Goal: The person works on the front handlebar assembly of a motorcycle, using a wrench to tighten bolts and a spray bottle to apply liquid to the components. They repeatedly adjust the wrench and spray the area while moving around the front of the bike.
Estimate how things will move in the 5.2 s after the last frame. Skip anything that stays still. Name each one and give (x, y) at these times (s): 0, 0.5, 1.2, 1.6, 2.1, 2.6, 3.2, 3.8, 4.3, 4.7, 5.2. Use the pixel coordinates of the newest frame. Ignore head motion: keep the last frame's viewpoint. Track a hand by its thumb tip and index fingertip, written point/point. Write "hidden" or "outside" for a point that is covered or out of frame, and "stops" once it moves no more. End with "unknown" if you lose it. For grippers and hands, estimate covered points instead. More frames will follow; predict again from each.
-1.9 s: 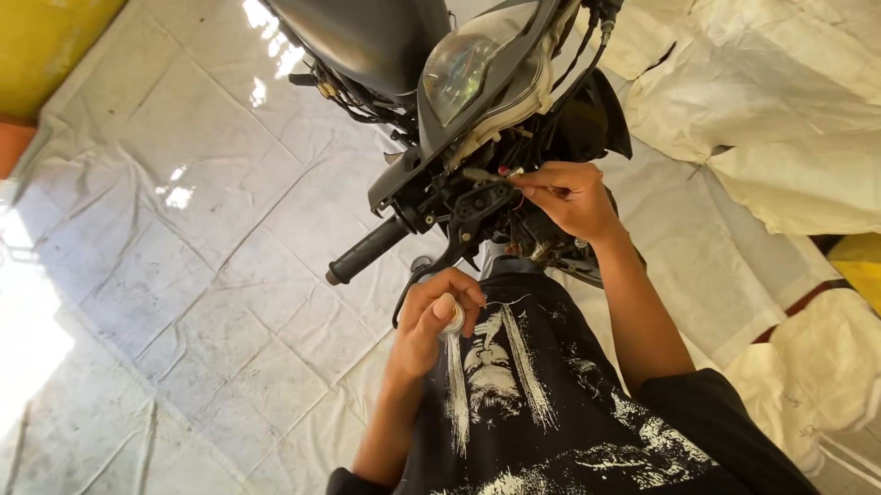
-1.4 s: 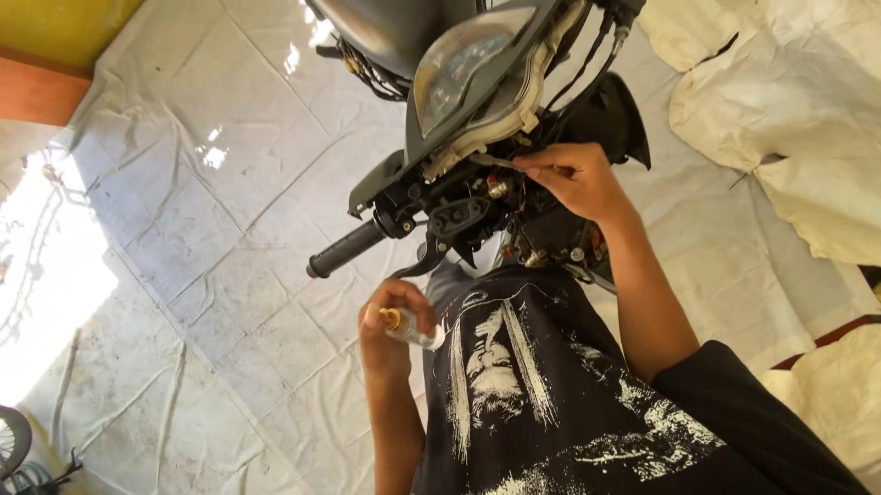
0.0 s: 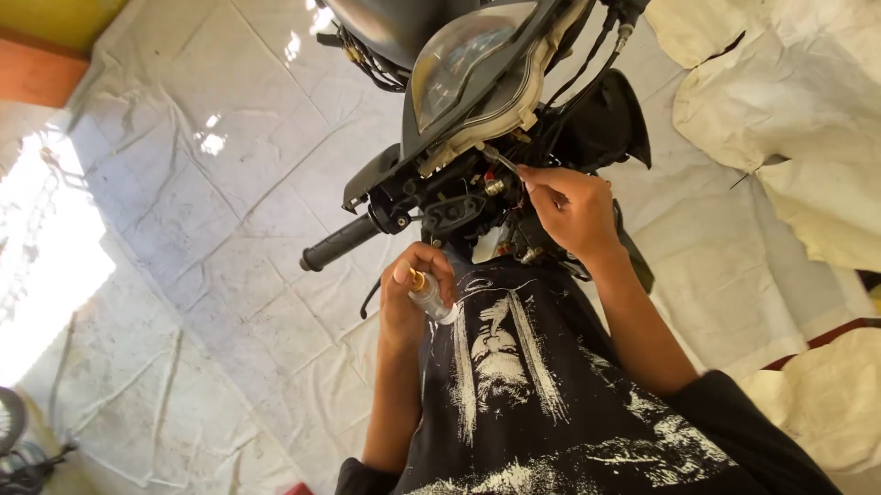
small clear spray bottle with gold nozzle: (431, 297) (420, 297) (411, 302) (423, 308) (424, 307) (428, 303) (433, 307) (436, 309) (432, 302) (419, 296) (401, 299)
gray toothbrush-like tool: (518, 170) (489, 162) (467, 173) (498, 156) (500, 159) (505, 133) (508, 132) (509, 131) (552, 139) (462, 221) (476, 192)
left hand: (399, 266)/(446, 267) (387, 268)/(436, 264) (378, 275)/(428, 268) (396, 280)/(442, 275) (394, 277)/(439, 275) (403, 273)/(443, 276) (406, 276)/(446, 279) (411, 281)/(449, 279) (413, 272)/(447, 287) (406, 265)/(439, 288) (393, 271)/(421, 288)
right hand: (535, 174)/(518, 173) (513, 159)/(501, 159) (485, 161)/(472, 165) (510, 134)/(501, 144) (509, 136)/(509, 147) (522, 116)/(516, 118) (521, 106)/(520, 112) (519, 115)/(519, 114) (567, 134)/(564, 137) (473, 215)/(472, 210) (486, 197)/(496, 190)

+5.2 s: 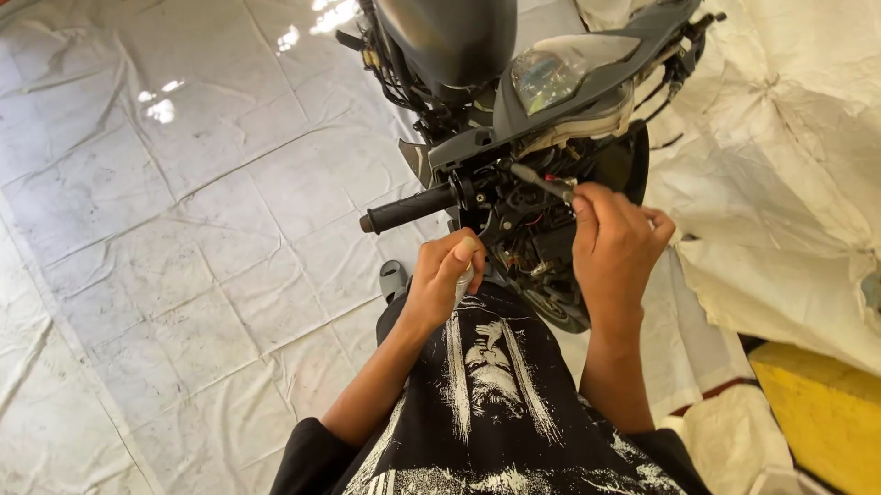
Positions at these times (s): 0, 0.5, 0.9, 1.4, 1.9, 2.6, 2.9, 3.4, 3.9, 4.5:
small clear spray bottle with gold nozzle: (465, 278) (442, 280) (425, 252) (435, 259) (427, 257) (420, 258) (422, 256) (408, 262) (382, 260) (366, 275)
gray toothbrush-like tool: (557, 190) (564, 178) (555, 178) (543, 195) (552, 177) (541, 173) (545, 183) (552, 196) (512, 175) (553, 147)
left hand: (471, 245)/(482, 273) (468, 275)/(460, 241) (442, 228)/(410, 209) (461, 255)/(446, 237) (449, 248)/(436, 233) (443, 241)/(431, 225) (446, 242)/(431, 227) (430, 241)/(417, 227) (409, 251)/(395, 234) (386, 261)/(371, 239)
right hand: (572, 194)/(575, 192) (578, 204)/(571, 189) (564, 202)/(560, 184) (556, 209)/(546, 209) (563, 184)/(557, 188) (553, 178)/(551, 193) (549, 190)/(560, 217) (557, 213)/(566, 214) (535, 175)/(533, 179) (571, 125)/(580, 124)

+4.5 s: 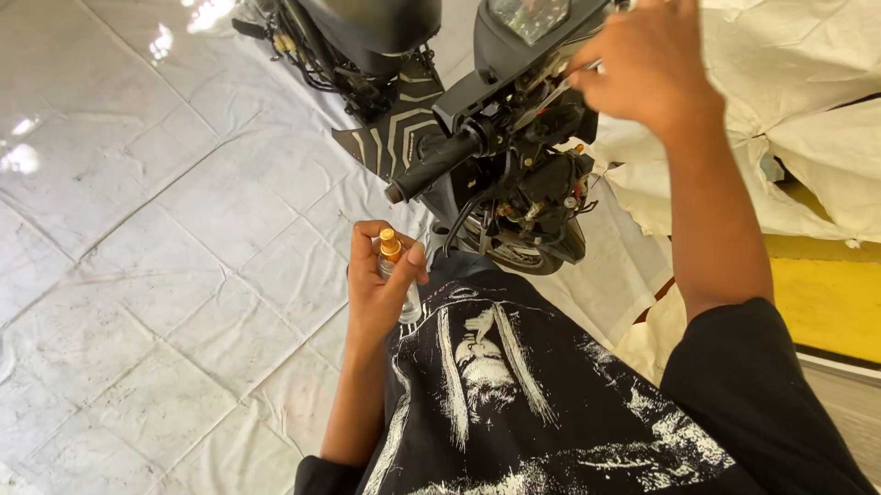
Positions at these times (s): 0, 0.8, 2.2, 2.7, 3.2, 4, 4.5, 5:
small clear spray bottle with gold nozzle: (398, 272) (460, 279) (467, 291) (465, 292) (462, 289) (465, 289) (463, 283) (454, 276)
gray toothbrush-like tool: (551, 98) (565, 99) (488, 150) (487, 158) (494, 150) (525, 126) (573, 157) (588, 142)
left hand: (417, 252)/(393, 233) (471, 253)/(446, 242) (470, 259)/(449, 255) (469, 258)/(449, 255) (462, 256)/(443, 253) (471, 256)/(450, 249) (479, 252)/(460, 242) (477, 250)/(460, 238)
right hand: (568, 71)/(574, 69) (588, 70)/(595, 66) (493, 124)/(511, 107) (492, 130)/(513, 114) (497, 130)/(518, 110) (535, 118)/(567, 103) (592, 170)/(585, 160) (598, 165)/(592, 146)

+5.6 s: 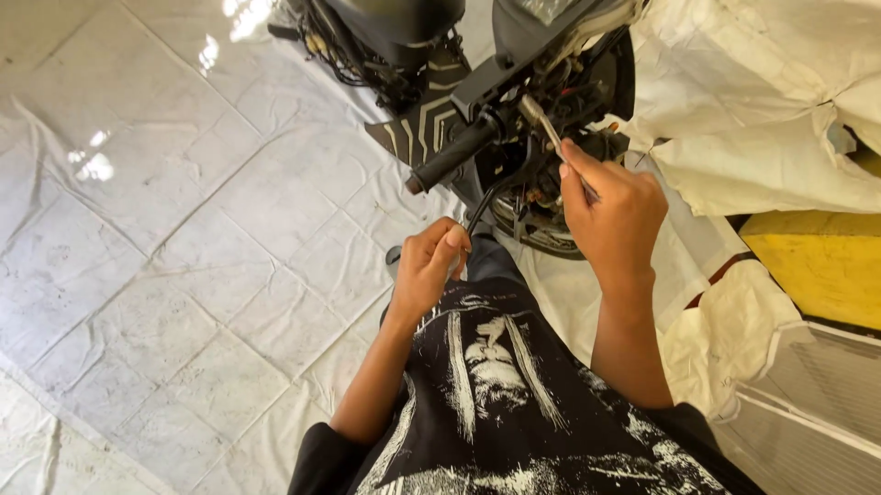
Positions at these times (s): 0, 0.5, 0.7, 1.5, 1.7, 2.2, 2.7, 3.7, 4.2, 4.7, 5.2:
small clear spray bottle with gold nozzle: (453, 264) (481, 274) (472, 278) (485, 269) (488, 268) (471, 295) (465, 306) (448, 302) (445, 300) (444, 296) (435, 300)
gray toothbrush-like tool: (555, 142) (525, 210) (566, 160) (503, 203) (543, 151) (499, 179) (527, 137) (550, 156) (508, 185) (475, 233) (504, 170)
left hand: (458, 231)/(471, 252) (492, 243)/(502, 274) (481, 243)/(497, 271) (489, 245)/(496, 274) (502, 249)/(508, 264) (460, 276)/(481, 281) (452, 289)/(461, 277) (449, 284)/(464, 279) (447, 281)/(461, 280) (443, 278)/(460, 277) (429, 277)/(447, 271)
right hand: (571, 167)/(564, 145) (536, 221)/(533, 226) (573, 174)/(564, 180) (525, 206)/(526, 226) (565, 165)/(554, 164) (523, 194)/(517, 195) (542, 142)/(550, 172) (562, 162)/(563, 188) (526, 192)/(531, 219) (492, 237)/(495, 246) (515, 182)/(512, 190)

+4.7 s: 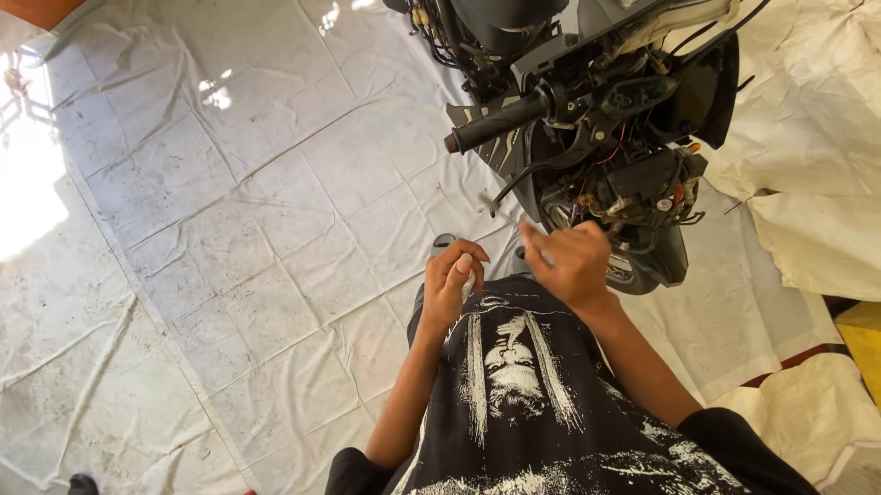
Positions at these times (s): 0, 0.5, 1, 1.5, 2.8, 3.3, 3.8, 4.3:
gray toothbrush-like tool: (515, 226) (558, 168) (529, 192) (549, 202) (565, 164) (547, 161) (542, 171) (538, 169)
right hand: (531, 233)/(532, 243) (568, 183)/(563, 190) (531, 207)/(529, 211) (549, 210)/(546, 220) (578, 175)/(570, 175) (562, 178)/(559, 184) (553, 179)/(551, 194) (543, 187)/(538, 192)

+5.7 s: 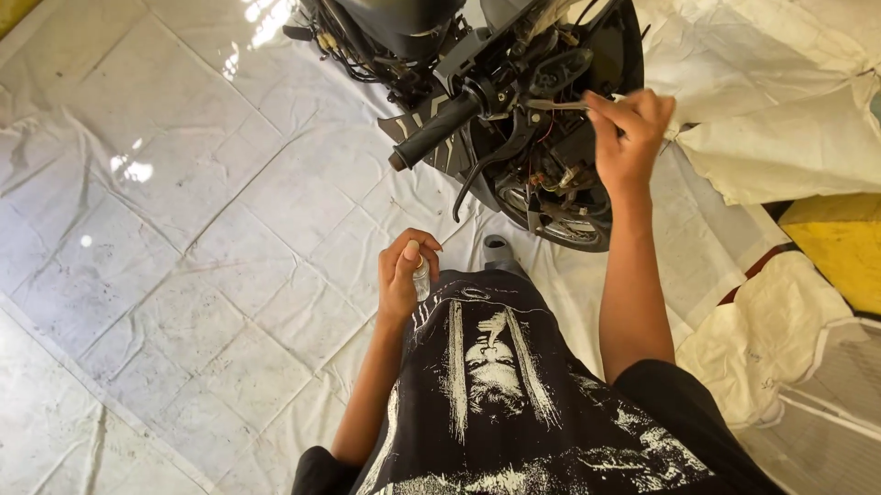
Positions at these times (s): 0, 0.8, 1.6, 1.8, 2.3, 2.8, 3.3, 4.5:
gray toothbrush-like tool: (570, 106) (574, 129) (559, 107) (566, 97) (569, 105) (563, 117) (566, 108) (541, 160)
right hand: (586, 104)/(584, 94) (593, 150)/(584, 138) (570, 114)/(567, 133) (576, 112)/(576, 102) (581, 117)/(576, 122) (567, 138)/(572, 126) (570, 128)/(571, 118) (552, 179)/(535, 174)

